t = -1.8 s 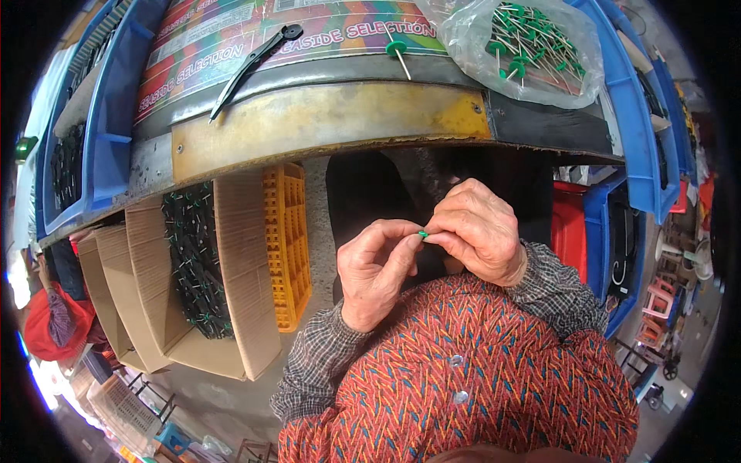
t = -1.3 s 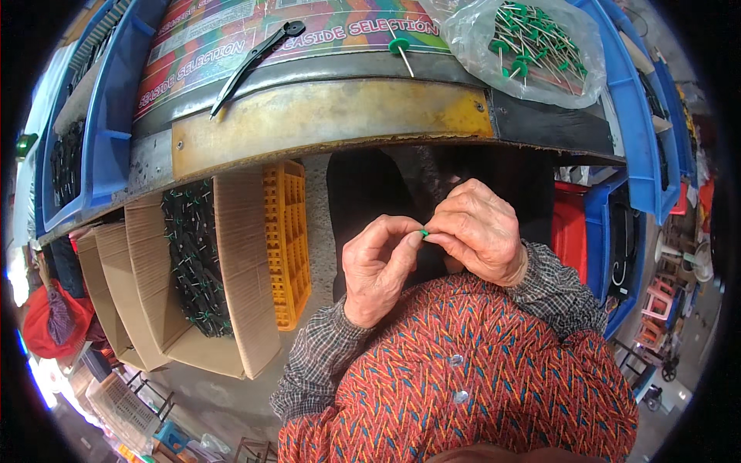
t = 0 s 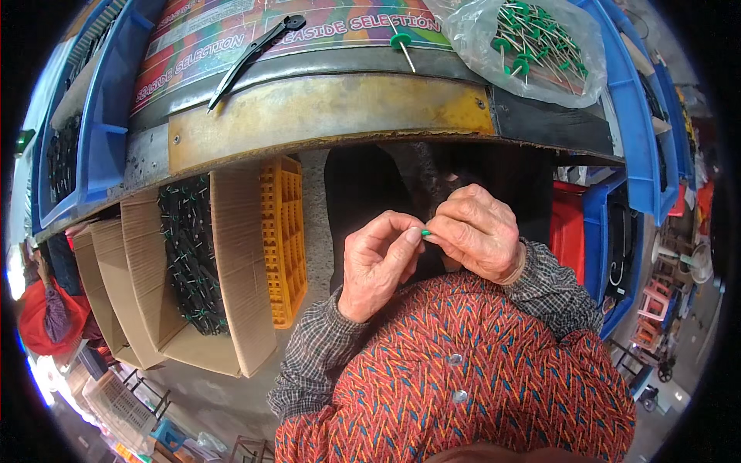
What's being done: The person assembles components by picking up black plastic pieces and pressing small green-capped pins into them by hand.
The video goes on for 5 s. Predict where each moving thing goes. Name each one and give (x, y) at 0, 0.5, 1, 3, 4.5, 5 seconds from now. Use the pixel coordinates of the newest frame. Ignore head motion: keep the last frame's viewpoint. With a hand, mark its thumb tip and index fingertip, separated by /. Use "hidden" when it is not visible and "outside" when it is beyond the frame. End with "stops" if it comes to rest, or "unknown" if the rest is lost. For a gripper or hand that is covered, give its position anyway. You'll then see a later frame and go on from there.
left hand: (414, 231)/(421, 232) (414, 235)/(419, 235) (414, 234)/(419, 235) (416, 236)/(421, 236) (413, 241)/(419, 240) (392, 220)/(397, 220)

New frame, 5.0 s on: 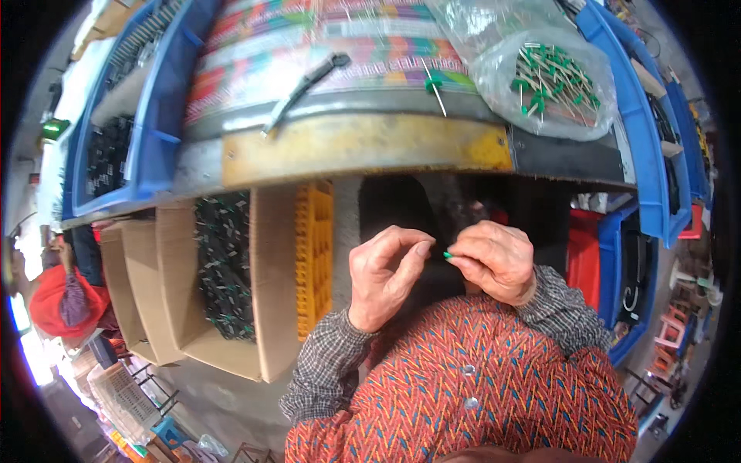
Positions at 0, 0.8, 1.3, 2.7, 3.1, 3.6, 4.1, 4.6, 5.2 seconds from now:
small green plastic cap: (448, 255) (465, 248) (478, 242) (456, 249) (457, 250) (457, 254) hidden hidden hidden
black plastic arm with round end: (303, 87) (306, 84) (444, 224) (457, 238) (458, 239) (460, 243) (468, 242) (473, 247) (412, 229)
left hand: (420, 243)/(425, 243) (303, 90)/(293, 80) (442, 242)/(439, 223) (454, 261)/(447, 244) (450, 262)/(447, 247) (455, 266)/(453, 249) (456, 265)/(457, 252) (457, 262)/(459, 256) (413, 242)/(411, 233)

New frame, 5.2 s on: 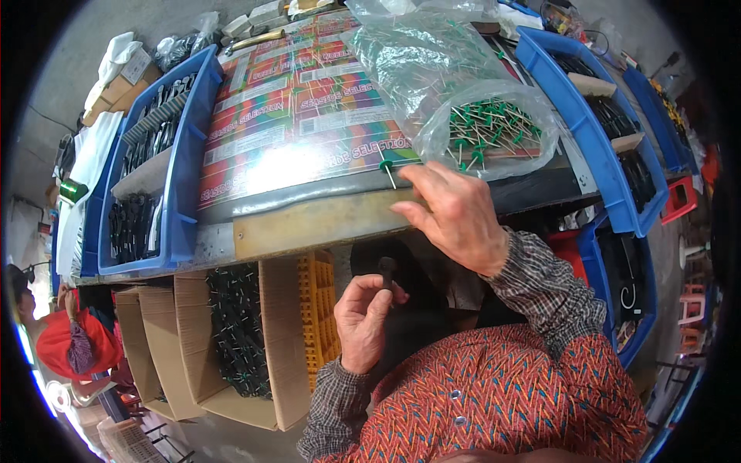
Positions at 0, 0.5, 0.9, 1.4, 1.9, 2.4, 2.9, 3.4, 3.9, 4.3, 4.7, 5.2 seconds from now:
small green plastic cap: hidden hidden (367, 289) (386, 301) (385, 304) (386, 303) (387, 303) (391, 304) hidden hidden hidden hidden
black plastic arm with round end: (387, 281) (347, 275) (368, 281) (389, 292) (387, 294) (389, 295) (390, 294) (394, 295) (395, 291) (394, 304) (387, 312) (371, 328)
metal pin with green disc: (386, 166) (388, 182) (417, 281) (425, 290) (422, 291) (422, 292) (423, 293) (425, 298) (431, 303) (427, 307) (422, 325) (415, 329)
left hand: (389, 292)/(387, 285) (346, 287)/(348, 276) (383, 293)/(379, 276) (403, 298)/(402, 297) (401, 298)/(398, 299) (403, 298)/(403, 298) (405, 298)/(401, 299) (408, 301)/(406, 299) (394, 305)/(397, 298) (397, 313)/(393, 304) (389, 327)/(385, 313) (376, 335)/(379, 324)
right hand: (401, 208)/(408, 180) (394, 192)/(398, 177) (420, 294)/(416, 276) (431, 302)/(432, 282) (440, 284)/(445, 287) (440, 289)/(443, 287) (437, 292)/(441, 290) (428, 309)/(428, 289) (432, 313)/(439, 300) (429, 320)/(429, 309) (425, 336)/(427, 321) (417, 342)/(422, 327)

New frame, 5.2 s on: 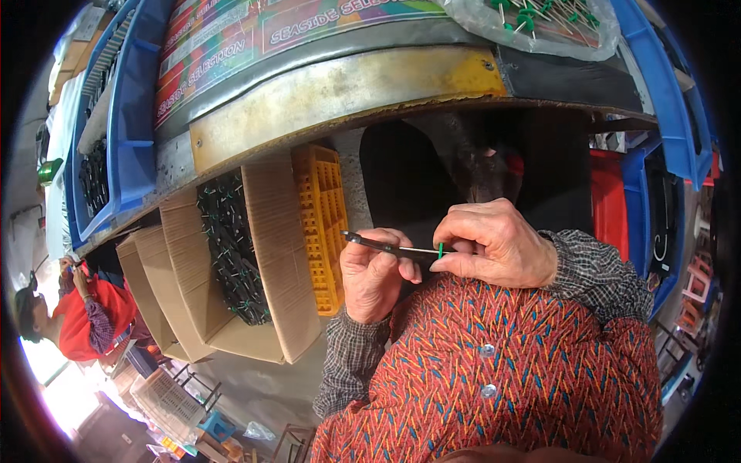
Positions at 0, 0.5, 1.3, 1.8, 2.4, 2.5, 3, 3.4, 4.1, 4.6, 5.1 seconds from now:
black plastic arm with round end: (380, 245) (366, 247) (367, 248) (371, 251) (387, 246) (388, 244) (399, 241) (396, 240) (405, 235) (435, 220) (456, 234)
metal pin with green disc: (440, 251) (419, 254) (415, 252) (418, 251) (425, 250) (427, 250) (433, 248) (433, 245) (438, 241) (460, 230) (472, 224)
left hand: (387, 257)/(391, 240) (374, 259)/(380, 244) (378, 257)/(380, 244) (385, 258)/(385, 243) (393, 254)/(392, 244) (395, 255)/(394, 243) (405, 254)/(402, 242) (408, 254)/(403, 243) (413, 250)/(407, 237) (433, 244)/(427, 229) (459, 239)/(451, 227)
right hand: (442, 268)/(450, 248) (419, 272)/(426, 250) (414, 268)/(419, 247) (418, 267)/(427, 253) (426, 264)/(432, 245) (431, 261)/(436, 244) (435, 243)/(435, 235) (437, 256)/(439, 230) (442, 250)/(443, 230) (457, 245)/(458, 219) (473, 243)/(469, 219)

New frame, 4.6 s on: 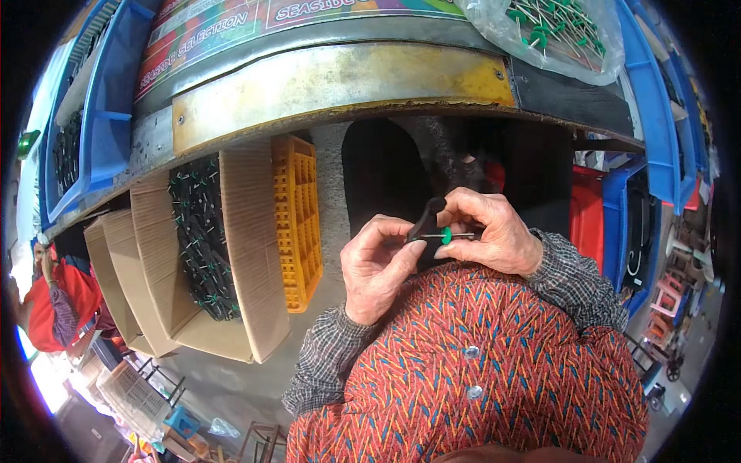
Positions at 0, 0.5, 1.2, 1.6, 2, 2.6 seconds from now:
black plastic arm with round end: (421, 223) (440, 239) (450, 238) (451, 237) (449, 235) (442, 222)
metal pin with green disc: (446, 235) (458, 230) (462, 228) (463, 225) (462, 224) (462, 219)
left hand: (418, 248)/(413, 232) (444, 244)/(437, 231) (447, 243)/(443, 229) (447, 241)/(442, 226) (444, 239)/(440, 227) (436, 239)/(428, 216)
right hand: (442, 250)/(445, 224) (456, 248)/(454, 225) (463, 246)/(458, 227) (464, 243)/(459, 226) (464, 242)/(457, 225) (472, 222)/(473, 217)

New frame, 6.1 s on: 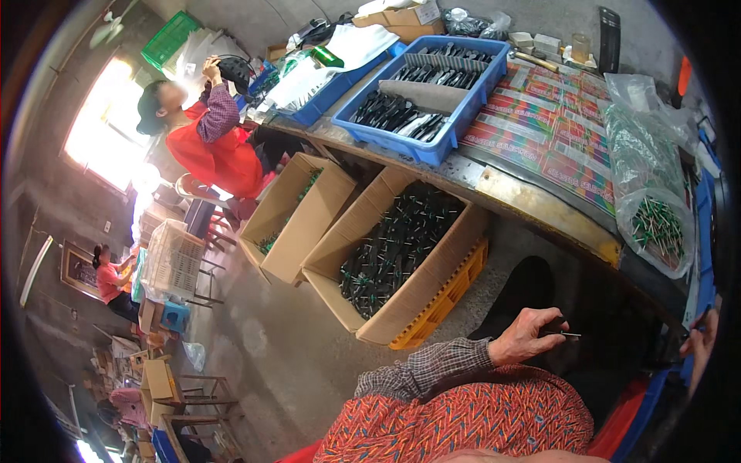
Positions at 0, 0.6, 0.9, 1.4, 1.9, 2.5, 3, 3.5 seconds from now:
black plastic arm with round end: (553, 329) (546, 322) (551, 326) (540, 324) (560, 327) (572, 325) (576, 326) (578, 331)
metal pin with green disc: (564, 335) (558, 327) (562, 332) (552, 334) (571, 336) (581, 332) stops
second black plastic arm: hidden (634, 326) (638, 331) (621, 320) (617, 331) stops
left hand: (562, 338)/(563, 326) (557, 334)/(557, 321) (561, 339)/(562, 327) (550, 338)/(556, 326) (570, 341)/(575, 329) (579, 337)/(584, 325) stops

